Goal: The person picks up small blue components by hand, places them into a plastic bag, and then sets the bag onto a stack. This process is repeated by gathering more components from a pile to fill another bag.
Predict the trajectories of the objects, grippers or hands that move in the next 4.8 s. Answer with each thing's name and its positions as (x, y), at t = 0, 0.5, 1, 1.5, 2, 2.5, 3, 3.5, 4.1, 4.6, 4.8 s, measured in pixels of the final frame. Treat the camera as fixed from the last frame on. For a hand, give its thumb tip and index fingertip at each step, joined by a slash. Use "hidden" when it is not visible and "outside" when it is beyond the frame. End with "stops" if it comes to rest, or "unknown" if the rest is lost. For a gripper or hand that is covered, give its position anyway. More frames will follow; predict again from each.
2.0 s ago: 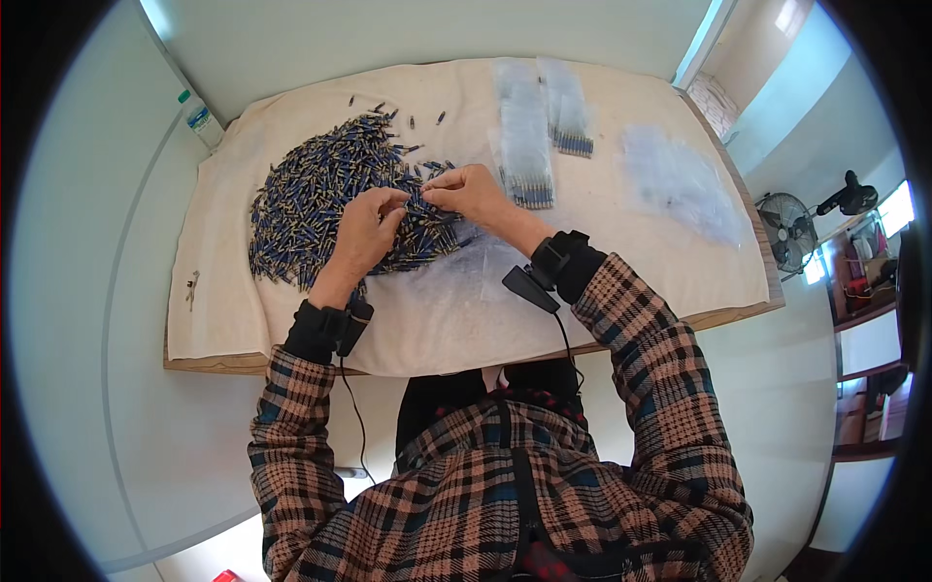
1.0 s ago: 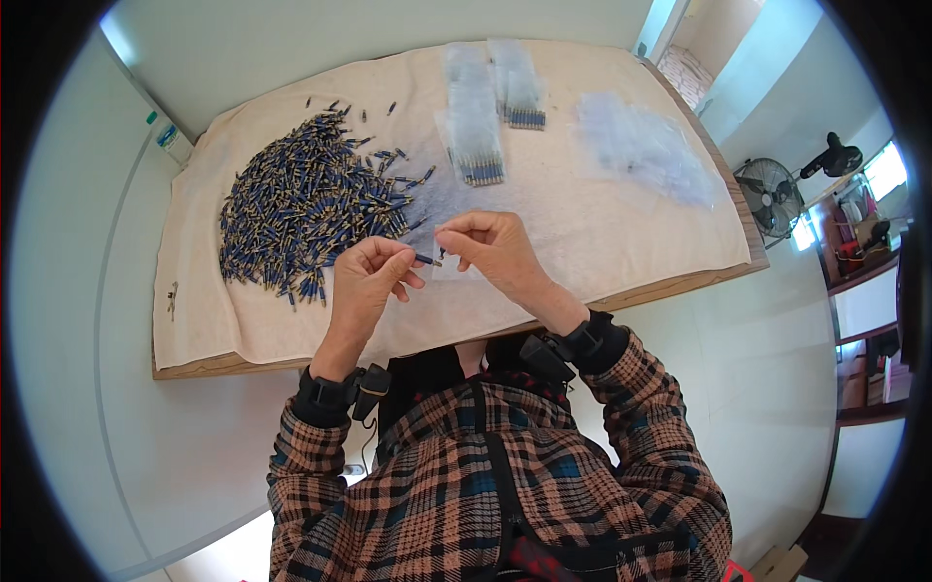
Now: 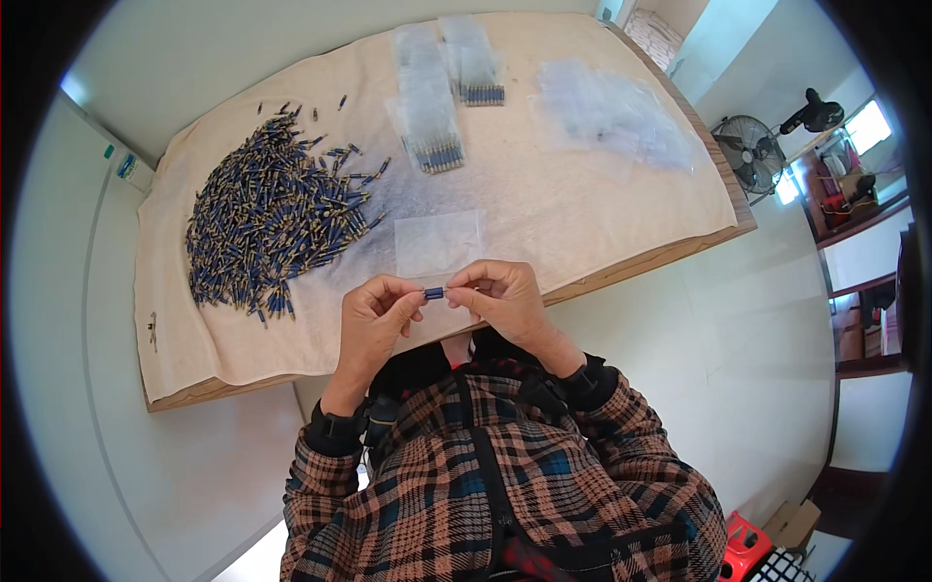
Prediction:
small clear plastic bag: (438, 243) (442, 241) (440, 244) (437, 245) (442, 247) (450, 247) (436, 262) stops
pair of small blue components: (434, 292) (508, 235) (467, 241) (460, 241) (454, 236) (448, 240) stops
handful of small blue components: hidden hidden hidden hidden hidden hidden hidden (289, 230) (323, 208) hidden hidden
left hand: (416, 291)/(416, 290) (407, 289)/(408, 262) (418, 283)/(420, 258) (428, 279)/(431, 271) (431, 281)/(434, 273) (442, 282)/(445, 268) (327, 261)/(300, 229) (304, 255)/(281, 229) (318, 222)/(310, 212) (305, 223)/(300, 214) (312, 223)/(311, 219)
right hand: (451, 292)/(447, 284) (522, 228)/(521, 227) (487, 238)/(486, 239) (479, 243)/(483, 236) (475, 236)/(480, 228) (480, 235)/(479, 213) (381, 218)/(369, 180) (302, 248)/(291, 214) (318, 198)/(315, 193) (344, 193)/(338, 193) (337, 198)/(333, 199)

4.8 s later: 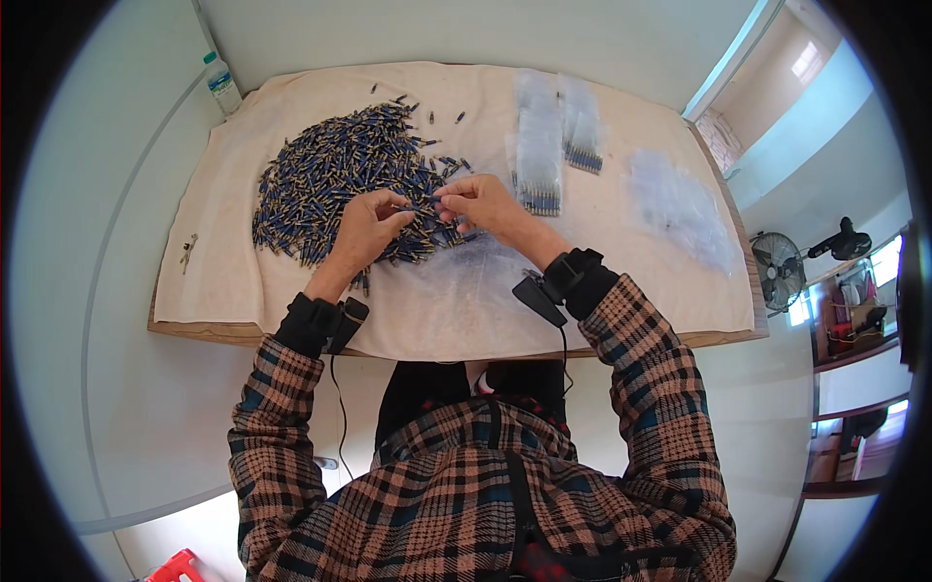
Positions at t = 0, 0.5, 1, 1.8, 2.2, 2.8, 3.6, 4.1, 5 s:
pair of small blue components: (427, 201) (430, 210) (448, 242) (503, 323) (511, 327) (562, 317) (534, 300) (524, 290) (528, 285)
left hand: (410, 214)/(409, 210) (417, 221)/(411, 221) (432, 236)/(438, 238) (499, 325)/(505, 326) (502, 333)/(509, 336) (505, 323)/(514, 307) (507, 315)/(509, 308) (509, 317)/(512, 313) (478, 305)/(477, 298)
right hand: (441, 201)/(433, 200) (444, 203)/(439, 198) (467, 251)/(460, 242) (511, 325)/(505, 315) (523, 328)/(518, 321) (569, 329)/(566, 322) (550, 303)/(549, 303) (540, 294)/(548, 295) (556, 270)/(555, 264)

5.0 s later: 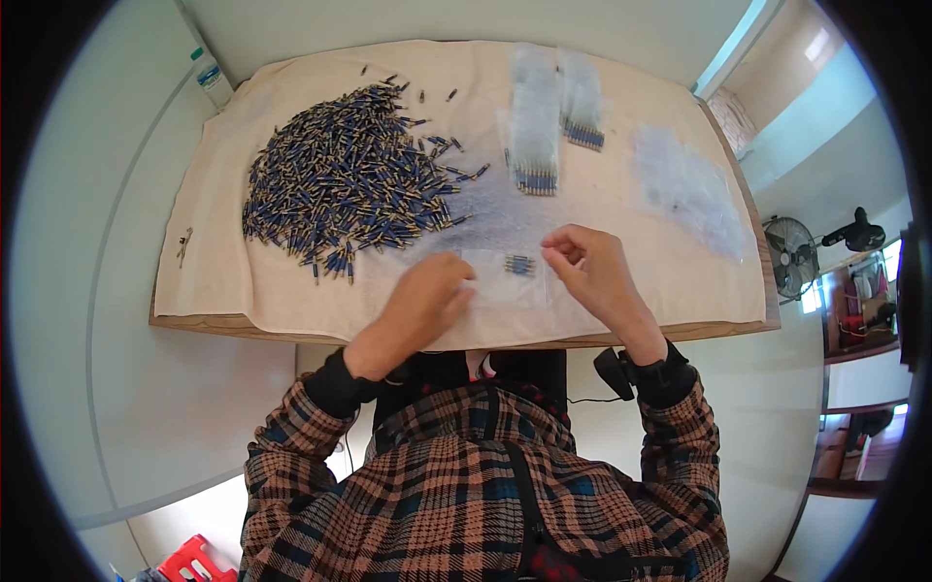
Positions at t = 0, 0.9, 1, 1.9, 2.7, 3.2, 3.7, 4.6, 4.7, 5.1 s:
pair of small blue components: hidden hidden hidden hidden (411, 189) (411, 196) (419, 200) (475, 264) (476, 272) (496, 319)
handful of small blue components: hidden (370, 219) (372, 209) (408, 198) hidden hidden hidden hidden hidden hidden
left hand: (467, 291)/(465, 284) (375, 237)/(364, 211) (377, 228)/(370, 202) (406, 216)/(395, 188) (398, 205)/(397, 196) (406, 202)/(408, 206) (407, 202)/(407, 204) (461, 260)/(469, 261) (472, 275)/(480, 279) (490, 326)/(489, 337)
right hand: (549, 254)/(549, 247) (386, 233)/(383, 216) (391, 225)/(382, 212) (417, 210)/(412, 191) (422, 186)/(416, 181) (415, 187)/(408, 181) (429, 196)/(421, 189) (480, 252)/(475, 253) (483, 263)/(478, 262) (511, 316)/(509, 314)

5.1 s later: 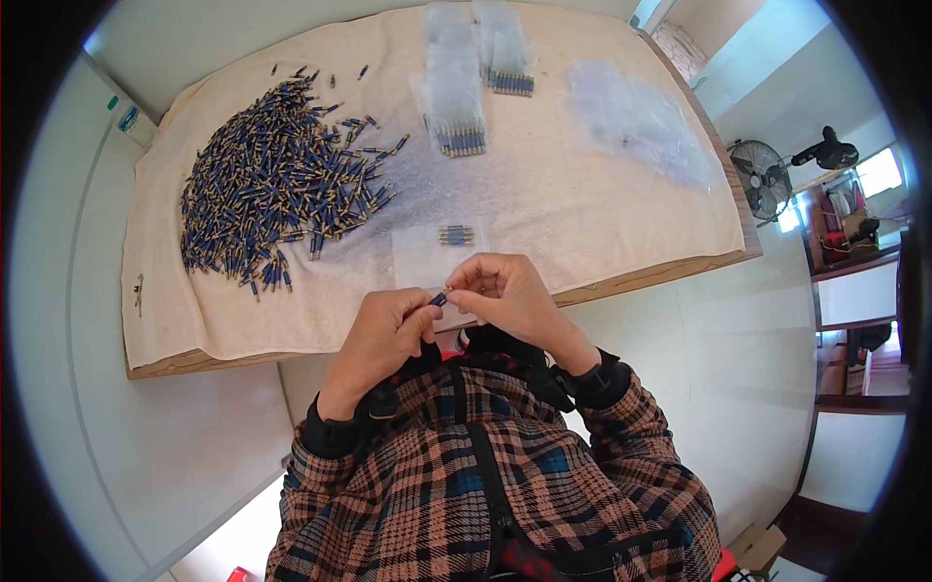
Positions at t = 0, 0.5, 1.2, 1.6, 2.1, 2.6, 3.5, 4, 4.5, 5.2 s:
pair of small blue components: (438, 300) (511, 245) (464, 257) (462, 256) (458, 251) (458, 251) hidden hidden hidden hidden
handful of small blue components: hidden hidden hidden hidden hidden hidden (318, 205) (318, 167) (326, 182) (334, 204)
left hand: (435, 309)/(437, 319) (441, 296)/(444, 272) (444, 297)/(450, 276) (443, 298)/(452, 281) (443, 297)/(454, 281) (445, 293)/(456, 282) (320, 227)/(311, 212) (306, 183)/(301, 159) (324, 197)/(314, 177) (335, 203)/(323, 196)
right hand: (454, 294)/(451, 292) (527, 252)/(527, 250) (484, 256)/(490, 252) (487, 262)/(491, 255) (477, 257)/(492, 252) (500, 244)/(501, 237) (333, 218)/(335, 192) (330, 158)/(321, 142) (332, 189)/(333, 171) (342, 191)/(332, 187)

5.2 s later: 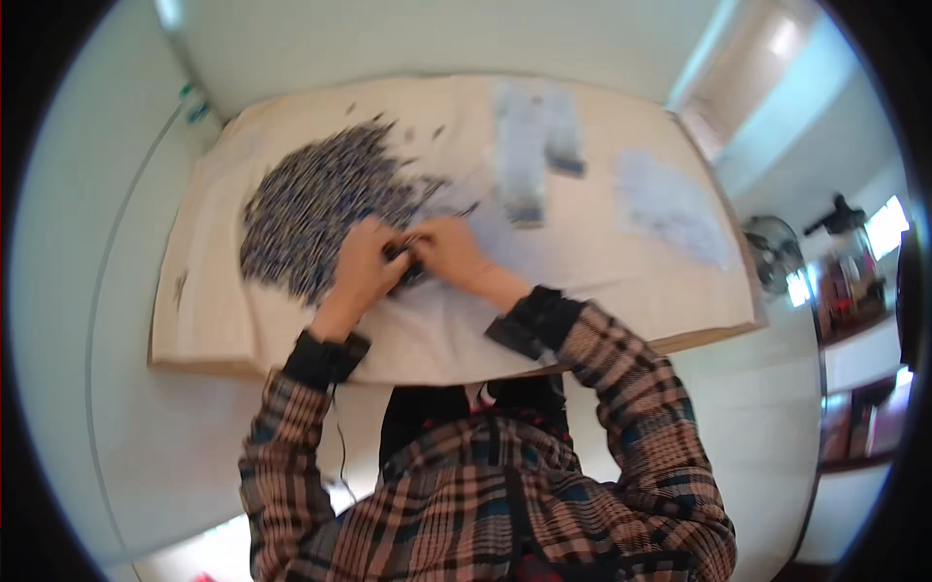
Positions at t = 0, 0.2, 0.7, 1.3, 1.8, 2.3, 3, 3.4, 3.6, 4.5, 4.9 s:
pair of small blue components: hidden hidden hidden hidden hidden hidden hidden hidden hidden (516, 356) (564, 315)
left hand: (402, 255)/(392, 247) (381, 258)/(368, 255) (373, 232)/(369, 228) (393, 261)/(389, 255) (386, 251)/(382, 240) (428, 303)/(427, 292) (451, 319)/(454, 308) (452, 326)/(455, 326) (437, 324)/(435, 328) (498, 353)/(500, 356) (498, 325)/(500, 315)
right hand: (411, 246)/(401, 240) (380, 259)/(371, 251) (385, 229)/(388, 229) (391, 246)/(396, 237) (412, 278)/(416, 274) (444, 308)/(439, 300) (473, 327)/(466, 320) (467, 327)/(467, 321) (460, 340)/(458, 339) (527, 362)/(521, 351) (571, 321)/(569, 318)

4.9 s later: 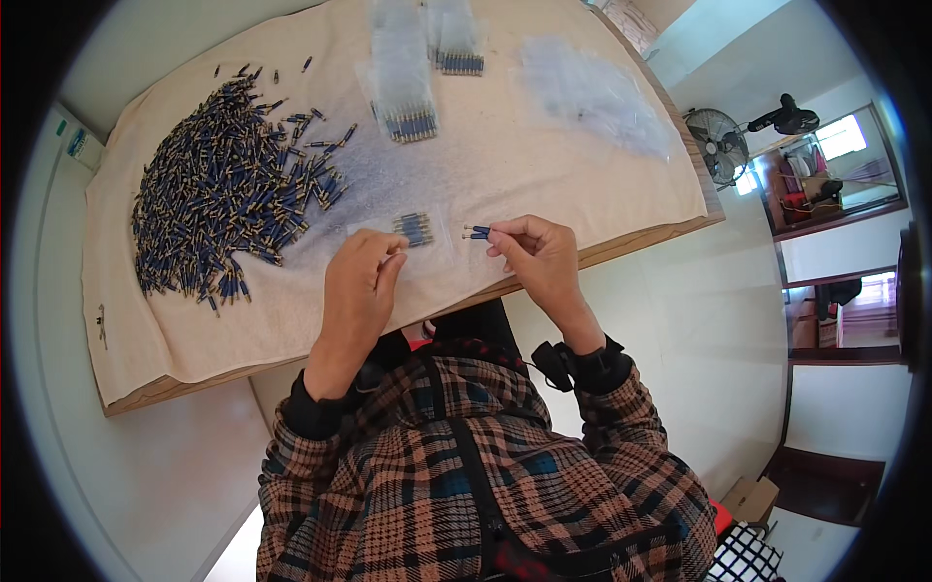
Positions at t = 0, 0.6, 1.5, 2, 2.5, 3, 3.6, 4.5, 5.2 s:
small clear plastic bag: (406, 246) (405, 248) (401, 251) (399, 251) (400, 255) (387, 262) stops
pair of small blue components: (479, 233) (447, 244) (420, 255) (416, 251) (419, 261) (419, 261) (419, 261) hidden hidden
handful of small blue components: hidden hidden hidden hidden hidden (280, 238) (252, 164) (278, 201) (278, 188)
left hand: (402, 258)/(401, 247) (403, 251)/(398, 243) (403, 263)/(400, 241) (405, 263)/(401, 246) (409, 309)/(409, 296) (269, 261)/(274, 253) (236, 197)/(233, 168) (271, 217)/(263, 199) (270, 210)/(268, 196)
right hand: (491, 238)/(489, 234) (460, 244)/(457, 240) (438, 253)/(453, 245) (434, 250)/(457, 247) (448, 256)/(465, 250) (311, 226)/(299, 228) (277, 138)/(259, 132) (295, 197)/(285, 187) (287, 181)/(280, 171)

